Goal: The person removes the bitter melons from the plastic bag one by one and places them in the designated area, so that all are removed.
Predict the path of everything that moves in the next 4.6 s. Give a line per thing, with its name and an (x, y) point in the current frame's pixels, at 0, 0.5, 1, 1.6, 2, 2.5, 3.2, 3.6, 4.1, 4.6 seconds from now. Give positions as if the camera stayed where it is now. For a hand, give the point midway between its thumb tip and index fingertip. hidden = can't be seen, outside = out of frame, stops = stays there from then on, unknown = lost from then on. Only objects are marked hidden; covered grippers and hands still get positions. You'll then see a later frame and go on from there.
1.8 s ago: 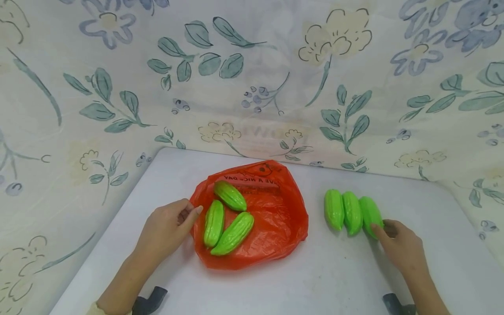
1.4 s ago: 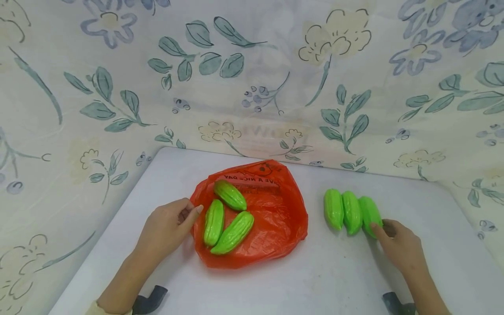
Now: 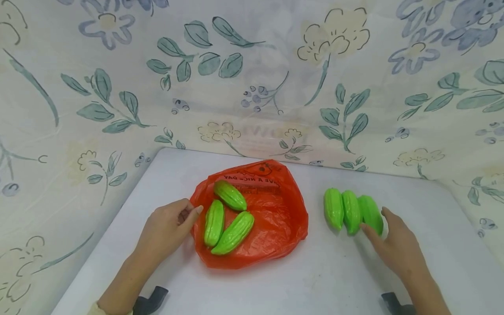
green bitter melon: (235, 233) (235, 233) (235, 233) (235, 233) (235, 233) (234, 233) (239, 235) (242, 233) (243, 229) (249, 227)
right hand: (357, 215) (314, 211) (269, 217) (245, 221) (236, 232) (230, 231) (236, 232) (234, 231) (235, 223) (240, 222)

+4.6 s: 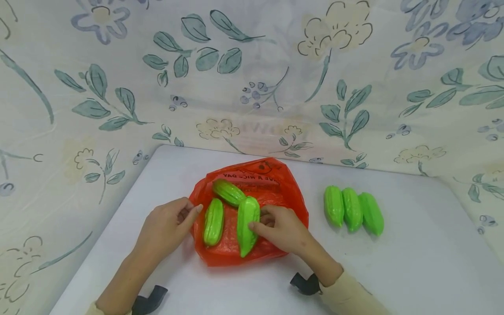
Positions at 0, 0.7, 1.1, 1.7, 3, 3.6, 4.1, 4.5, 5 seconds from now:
green bitter melon: (248, 226) (272, 229) (298, 238) (323, 247) (333, 252) (333, 249) (330, 248) stops
right hand: (240, 220) (263, 225) (288, 232) (311, 238) (322, 250) (324, 250) (319, 247) stops

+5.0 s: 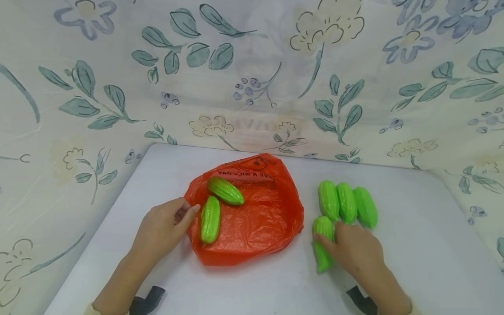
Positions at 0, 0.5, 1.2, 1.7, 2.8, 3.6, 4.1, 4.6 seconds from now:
green bitter melon: (210, 220) (210, 220) (210, 220) (210, 220) (210, 220) (215, 222) (224, 220) (236, 224)
right hand: (312, 242) (309, 236) (253, 215) (214, 219) (201, 223) (205, 224) (214, 223) (226, 225)

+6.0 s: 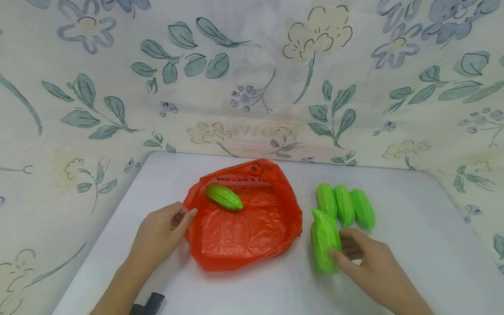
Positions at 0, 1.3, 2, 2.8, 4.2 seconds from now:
green bitter melon: (327, 242) (348, 250) (344, 249) (341, 242) (341, 242)
right hand: (315, 242) (338, 246) (333, 243) (320, 227) (226, 204)

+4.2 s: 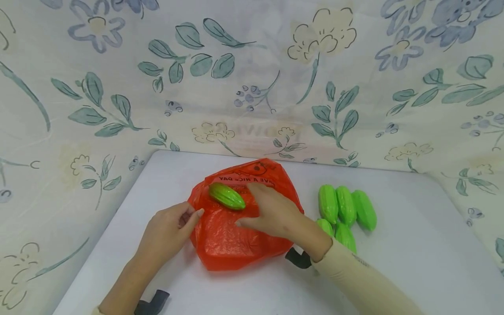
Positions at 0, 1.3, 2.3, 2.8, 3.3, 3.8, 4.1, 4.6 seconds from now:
green bitter melon: (228, 196) (227, 195) (228, 202) (232, 209) (248, 213) (282, 216) (305, 225) (339, 236)
right hand: (230, 203) (223, 205) (227, 209) (232, 217) (250, 222) (283, 228) (305, 236) (334, 250)

